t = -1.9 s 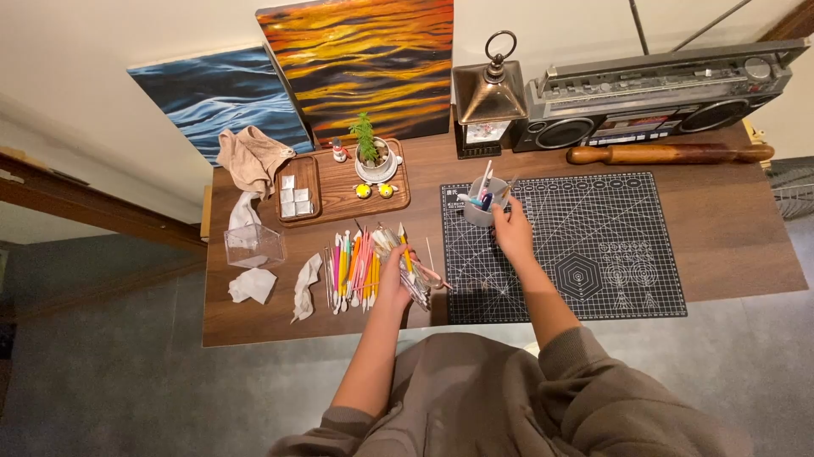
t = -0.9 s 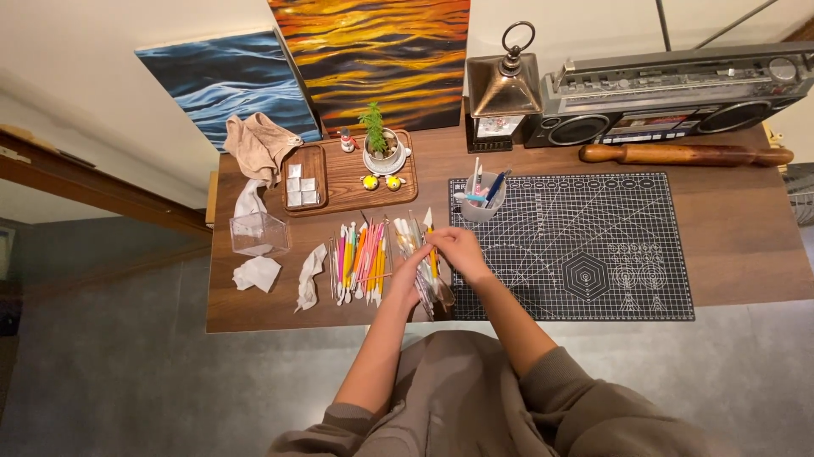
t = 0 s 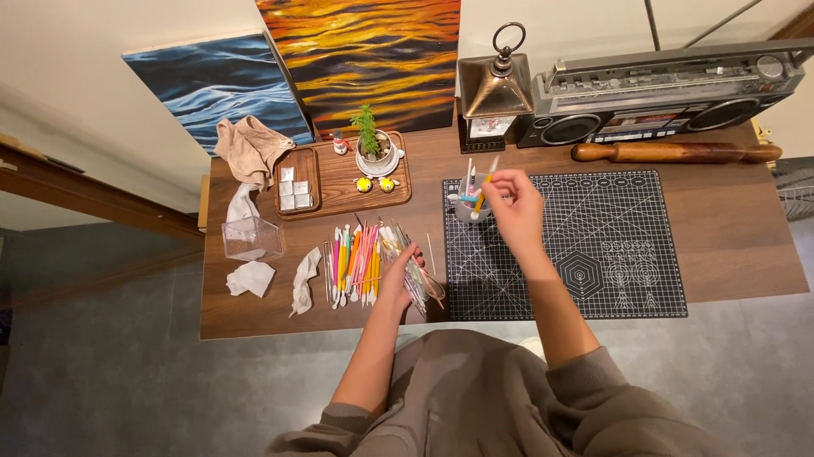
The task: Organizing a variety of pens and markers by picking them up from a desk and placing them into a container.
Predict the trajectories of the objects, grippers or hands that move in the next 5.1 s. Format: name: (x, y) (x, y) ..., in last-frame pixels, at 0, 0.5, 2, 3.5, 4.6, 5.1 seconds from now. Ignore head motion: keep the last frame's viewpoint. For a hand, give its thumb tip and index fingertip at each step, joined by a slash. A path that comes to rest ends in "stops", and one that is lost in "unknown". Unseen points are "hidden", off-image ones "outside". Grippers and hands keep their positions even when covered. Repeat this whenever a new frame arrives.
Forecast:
flat metal tool: hidden hidden (425, 267) (430, 236) (473, 191) (466, 190)
right hand: (481, 186)/(488, 178) (490, 185)/(497, 181) (419, 279)/(424, 265) (448, 239)/(445, 233) (487, 196)/(487, 190) (472, 198)/(468, 186)

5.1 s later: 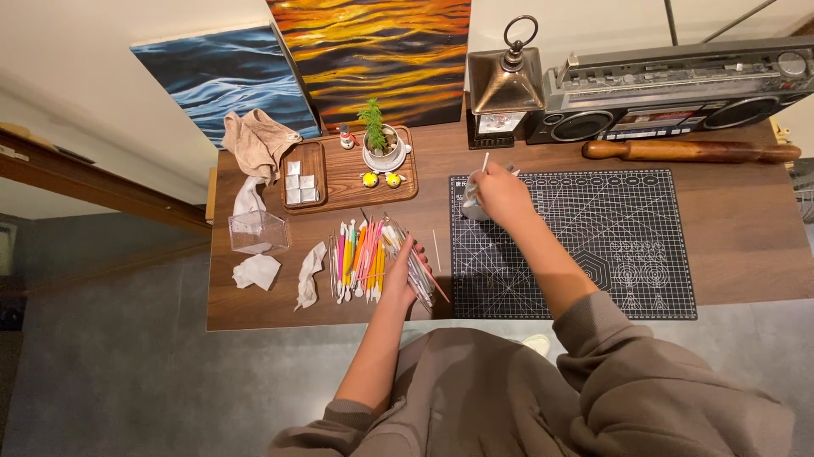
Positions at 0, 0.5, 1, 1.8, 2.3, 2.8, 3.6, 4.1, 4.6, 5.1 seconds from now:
thin copper-pink brush: (435, 283) (435, 282) (441, 281) (439, 267) (443, 259) (467, 216) (488, 193) hidden hidden hidden
left hand: (414, 237)/(419, 247) (414, 236)/(421, 247) (416, 231)/(432, 246) (414, 230)/(434, 245) (415, 234)/(430, 246) (414, 233)/(429, 245) (413, 233)/(425, 244) (411, 234)/(424, 245) (413, 225)/(429, 240) (435, 233)/(406, 244)
right hand: (481, 196)/(477, 183) (480, 218)/(477, 203) (431, 263)/(438, 261) (436, 267)/(438, 261) (444, 262)/(443, 251) (469, 230)/(466, 213) (492, 197)/(498, 196) (486, 205)/(489, 207) (485, 214)/(491, 211) (433, 251)/(432, 236)

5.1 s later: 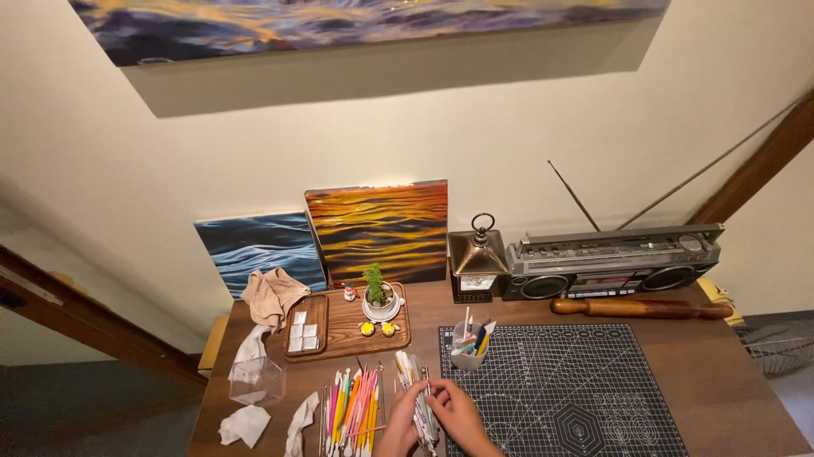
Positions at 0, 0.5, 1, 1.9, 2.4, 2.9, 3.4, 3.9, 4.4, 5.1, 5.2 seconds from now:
bunch of pens and brushes: (421, 409) (426, 405) (417, 407) (414, 403) (394, 399) (403, 390) (422, 400) (425, 403) (420, 406) stops
slim pink-handled tool: (429, 391) (439, 389) (494, 325) (472, 341) hidden hidden hidden hidden hidden hidden hidden
mint green tool: hidden hidden hidden hidden (407, 406) (414, 397) (433, 403) (438, 400) (446, 387) (487, 333) (481, 336)
left hand: (429, 379)/(401, 391) (435, 379)/(411, 382) (421, 381)/(422, 383) (417, 378)/(418, 380) (399, 374)/(399, 377) (407, 364)/(410, 367) (436, 377)/(433, 379) (438, 385)/(435, 383) (435, 384)/(432, 380) (426, 381)/(422, 380) (425, 381)/(421, 381)
right hand: (427, 398)/(426, 382) (442, 387)/(437, 389) (509, 326)/(511, 324) (483, 348)/(488, 350) (494, 361)/(500, 347) (448, 380)/(442, 379) (434, 374)/(432, 372) (437, 371)/(436, 373) (456, 358)/(453, 357) (494, 328)/(497, 320) (487, 333)/(489, 325)

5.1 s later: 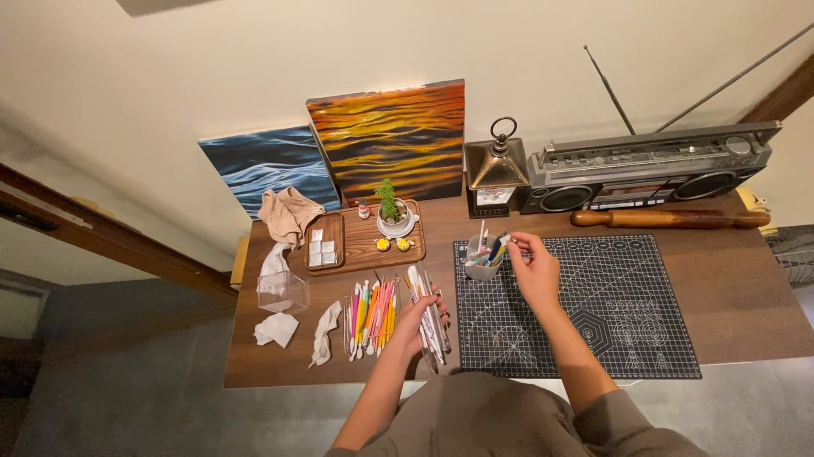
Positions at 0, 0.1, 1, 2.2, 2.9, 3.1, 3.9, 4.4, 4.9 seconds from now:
long gray metal tool: (435, 311) (435, 312) (439, 309) (485, 253) (473, 251) (473, 254) hidden hidden hidden
clear-handled tool: hidden hidden hidden hidden hidden hidden (446, 300) (470, 284) (505, 247)
left hand: (439, 296)/(435, 295) (438, 296)/(434, 296) (441, 295)/(441, 292) (442, 300)/(443, 300) (441, 301)/(438, 301) (440, 301)/(438, 301) (454, 305)/(452, 303) (448, 300)/(445, 299) (446, 305)/(444, 296)
right hand: (508, 245)/(512, 237) (500, 250)/(504, 242) (469, 275)/(471, 275) (506, 232)/(505, 230) (470, 238)/(474, 234) (472, 249)/(476, 243) (438, 287)/(439, 281) (476, 258)/(476, 253) (519, 233)/(524, 231)

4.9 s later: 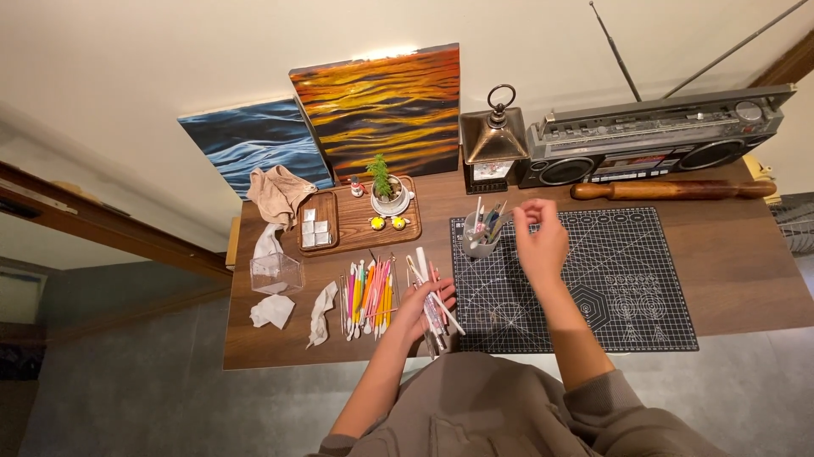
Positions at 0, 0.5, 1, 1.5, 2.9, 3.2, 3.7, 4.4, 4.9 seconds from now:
clear-handled tool: (502, 225) (491, 231) (486, 234) hidden hidden hidden hidden hidden hidden
pink pen: (436, 284) (438, 286) (441, 282) (448, 284) (477, 278) (477, 277) (514, 228) (482, 236) hidden
white paintbrush: (440, 302) (438, 306) (443, 306) (448, 308) (444, 320) (445, 316) stops
left hand: (442, 284)/(440, 275) (444, 286)/(441, 278) (445, 285)/(442, 280) (451, 288)/(448, 281) (453, 298)/(454, 287) (456, 296)/(451, 285) (445, 285)/(443, 281) stops
right hand: (518, 210)/(523, 207) (496, 226)/(503, 225) (492, 237)/(499, 235) (456, 268)/(458, 265) (502, 252)/(494, 260) (502, 257)/(495, 260) (544, 221)/(541, 222) (487, 244)/(488, 242) (476, 263)/(474, 262)

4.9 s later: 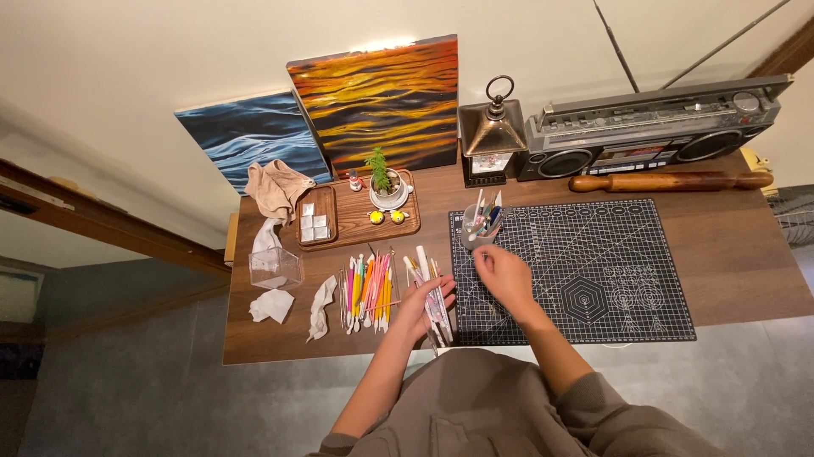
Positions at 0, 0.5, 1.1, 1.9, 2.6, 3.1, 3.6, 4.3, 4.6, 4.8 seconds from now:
bunch of pens and brushes: (432, 300) (439, 300) (437, 299) (429, 303) (428, 304) (434, 302) (432, 301) (449, 301) (474, 312) (468, 307)
white paintbrush: (441, 305) (451, 306) (452, 297) (484, 215) hidden hidden hidden hidden hidden hidden
thin gold-tipped brush: hidden hidden hidden (436, 280) (436, 281) (446, 276) (465, 266) (490, 218) hidden hidden
left hand: (442, 278)/(440, 275) (456, 281)/(454, 280) (453, 280)/(452, 277) (438, 281)/(436, 281) (438, 282)/(436, 280) (452, 285)/(447, 278) (447, 281)/(447, 273) (458, 276)/(459, 269) (481, 288)/(479, 280) (474, 281)/(472, 275)
right hand: (476, 256)/(475, 255) (449, 272)/(444, 268) (457, 261)/(454, 261) (498, 196)/(493, 187) (461, 218)/(462, 207) (445, 262)/(446, 253) (469, 241)/(468, 238) (497, 230)/(499, 226) (504, 227)/(501, 207) (493, 252)/(488, 250)

